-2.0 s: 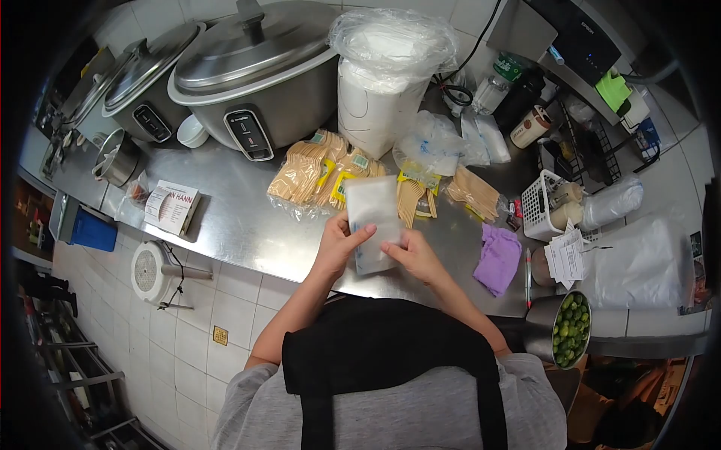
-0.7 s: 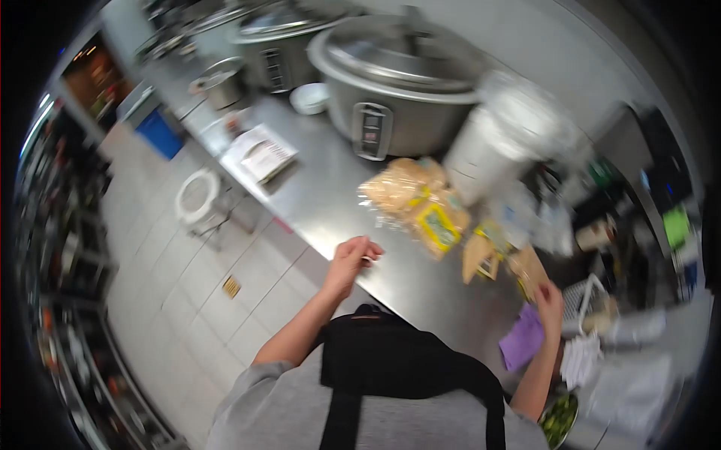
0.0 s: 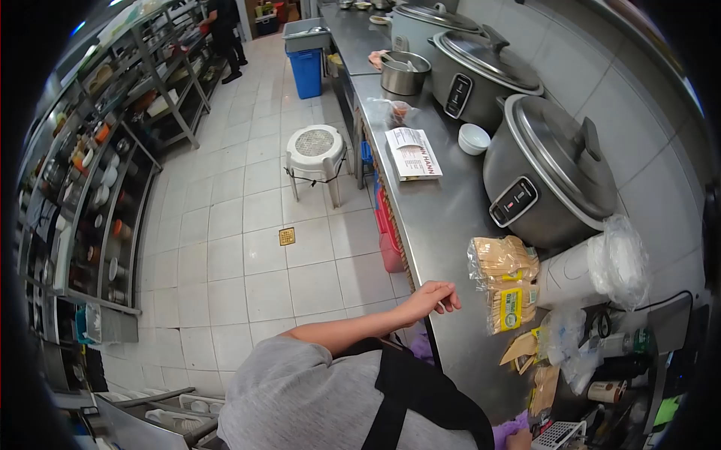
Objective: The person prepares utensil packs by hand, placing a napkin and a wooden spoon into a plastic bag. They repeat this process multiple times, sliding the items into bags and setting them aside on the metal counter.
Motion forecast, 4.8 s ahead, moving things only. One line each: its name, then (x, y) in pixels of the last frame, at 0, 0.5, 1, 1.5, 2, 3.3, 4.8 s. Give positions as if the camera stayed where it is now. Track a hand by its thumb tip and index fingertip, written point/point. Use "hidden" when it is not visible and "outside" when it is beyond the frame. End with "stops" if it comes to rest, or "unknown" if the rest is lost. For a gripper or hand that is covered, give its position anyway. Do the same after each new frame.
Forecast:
left hand: (453, 284)/(452, 303) (448, 295)/(449, 308) (462, 302)/(463, 308) (486, 323)/(485, 328) (488, 322)/(487, 327) (501, 346)/(502, 343) (491, 315)/(481, 321)
right hand: (519, 418)/(528, 415) (520, 412)/(527, 409) (529, 423)/(530, 423) (540, 387)/(538, 388) (555, 354)/(555, 352) (512, 432)/(520, 433) (536, 394)/(532, 395)

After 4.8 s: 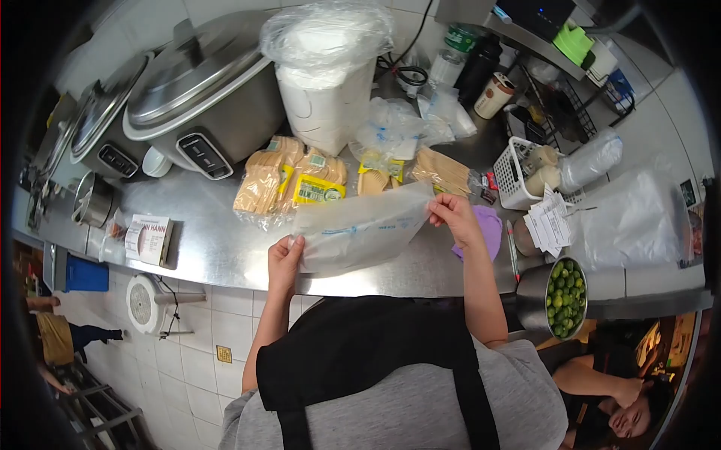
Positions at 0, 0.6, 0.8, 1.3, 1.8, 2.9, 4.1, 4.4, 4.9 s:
clear plastic bag with blue print: (360, 231) (333, 246) (331, 251) (326, 251) (318, 251) (401, 280) (324, 257) (284, 208) (295, 225)
clear plastic bag: hidden (489, 158) (454, 124) (469, 146) (483, 169) stops
left hand: (301, 235)/(304, 250) (287, 242)/(295, 244) (301, 243)/(303, 243) (345, 263)/(337, 261) (307, 207)/(304, 205) (366, 217)/(362, 208) (304, 241)/(318, 229) (239, 216)/(256, 186) (308, 270)/(322, 239)
right hand: (430, 203)/(430, 207) (513, 142)/(517, 142) (478, 134)/(486, 125) (347, 239)/(343, 228) (338, 223)/(341, 218) (391, 240)/(392, 242) (334, 237)/(335, 223) (325, 214)/(322, 203) (361, 226)/(363, 222)

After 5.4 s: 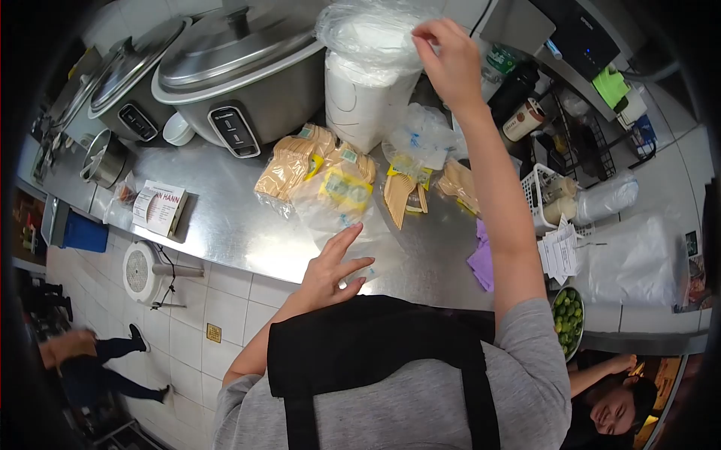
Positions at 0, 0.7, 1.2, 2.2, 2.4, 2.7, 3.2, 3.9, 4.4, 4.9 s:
clear plastic bag with blue print: (347, 225) (338, 226) (336, 228) (325, 244) (336, 248) (355, 249) (355, 249) (355, 249) (365, 221) (418, 218)
white paper napkin: hidden hidden hidden (371, 21) outside (324, 207) (315, 225) (462, 261) (412, 267) (397, 223)
left hand: (358, 278)/(371, 261) (354, 274)/(358, 257) (353, 282)/(357, 262) (343, 292)/(343, 274) (318, 267)/(315, 242) (300, 228)/(293, 198) (294, 218)/(318, 203) (372, 276)/(386, 256) (374, 235)/(397, 219) (411, 276)/(444, 259)
right hand: (417, 42)/(420, 39) (377, 50)/(371, 49) (376, 49)/(375, 48) (406, 7)/outside (446, 38)/(453, 31) (365, 182)/(362, 164) (343, 256)/(329, 223) (464, 280)/(486, 249) (423, 297)/(416, 272) (411, 257)/(416, 228)

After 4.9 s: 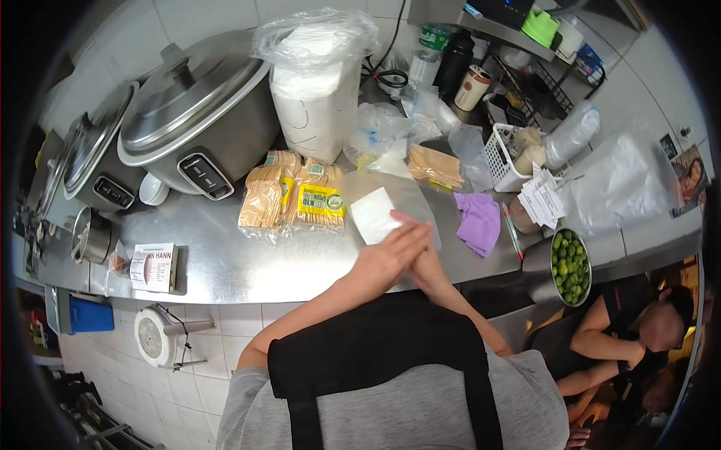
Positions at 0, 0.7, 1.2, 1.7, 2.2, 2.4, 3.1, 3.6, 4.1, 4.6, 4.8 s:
clear plastic bag with blue print: (392, 205) (393, 229) (385, 243) (361, 258) (306, 240) stops
white paper napkin: (375, 216) (373, 232) (357, 250) (340, 273) (287, 260) (287, 259) (282, 262) stops
wooden spoon: hidden hidden hidden hidden hidden (394, 186) (403, 199) (357, 247) (369, 248) (371, 244) (381, 242)
left hand: (402, 261)/(428, 236) (429, 296)/(449, 280) (364, 272)/(367, 266) (341, 295)/(339, 288) (284, 281)/(279, 273) (291, 263)/(286, 254) (391, 257)/(393, 245) (364, 233)/(369, 224) (366, 233)/(375, 229) (367, 227)/(378, 219) (377, 225)/(388, 216)
right hand: (398, 244)/(395, 216) (391, 241)/(392, 217) (374, 254)/(366, 235) (358, 273)/(343, 264) (358, 227)/(354, 222) (394, 191)/(400, 192) (407, 213)/(413, 224) (462, 180)/(464, 179) (454, 182)/(457, 179) (491, 201)/(490, 195) (484, 190)/(483, 184)

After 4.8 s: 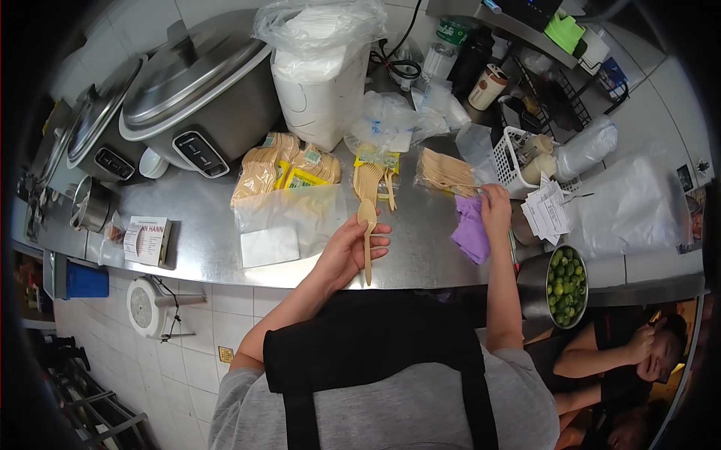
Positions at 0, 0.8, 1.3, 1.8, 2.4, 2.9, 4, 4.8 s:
clear plastic bag with blue print: (291, 226) (291, 226) (291, 226) (291, 226) (291, 226) (292, 229) (273, 195) (303, 196)
wooden spoon: (367, 238) (359, 238) (329, 207) (308, 228) (378, 211) hidden hidden (300, 228)
wooden fork: (471, 187) (453, 140) (335, 213) (312, 227) (382, 212) hidden hidden (305, 228)
left hand: (365, 221)/(378, 212) (354, 219)/(369, 210) (309, 186)/(326, 175) (276, 195)/(290, 187) (284, 189)/(276, 165) (288, 193)/(288, 191) (258, 169)/(258, 173) (280, 177)/(282, 179)
right hand: (486, 195)/(486, 189) (469, 120)/(465, 119) (372, 242)/(356, 228) (339, 246)/(330, 228) (407, 224)/(400, 225) (340, 218)/(337, 223) (374, 198)/(373, 184) (367, 178)/(373, 140)

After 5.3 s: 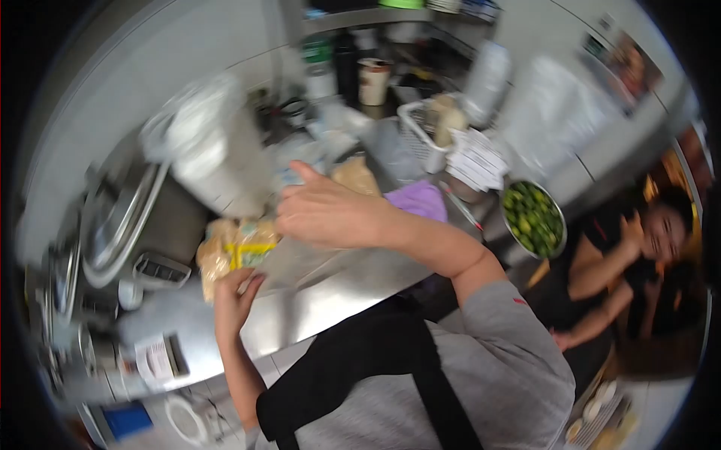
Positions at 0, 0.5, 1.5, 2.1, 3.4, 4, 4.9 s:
clear plastic bag with blue print: (299, 256) (360, 230) (263, 231) (287, 255) (321, 278) (315, 283) (299, 304)
white paper napkin: hidden (336, 255) (262, 262) (285, 279) (308, 291) (306, 291) hidden
wooden spoon: hidden hidden (288, 266) (308, 282) hidden hidden hidden
wooden fork: hidden hidden (292, 265) (312, 281) hidden hidden hidden
left hand: (259, 279)/(254, 274) (272, 243)/(278, 232) (249, 267)/(255, 261) (272, 276)/(280, 272) (290, 304)/(295, 311) (284, 303)/(270, 293) (333, 284)/(327, 267)
right hand: (301, 225)/(304, 224) (382, 172)/(385, 166) (353, 196)/(356, 204) (334, 196)/(331, 187) (376, 247)/(375, 246) (377, 245)/(372, 231) (336, 272)/(317, 257)

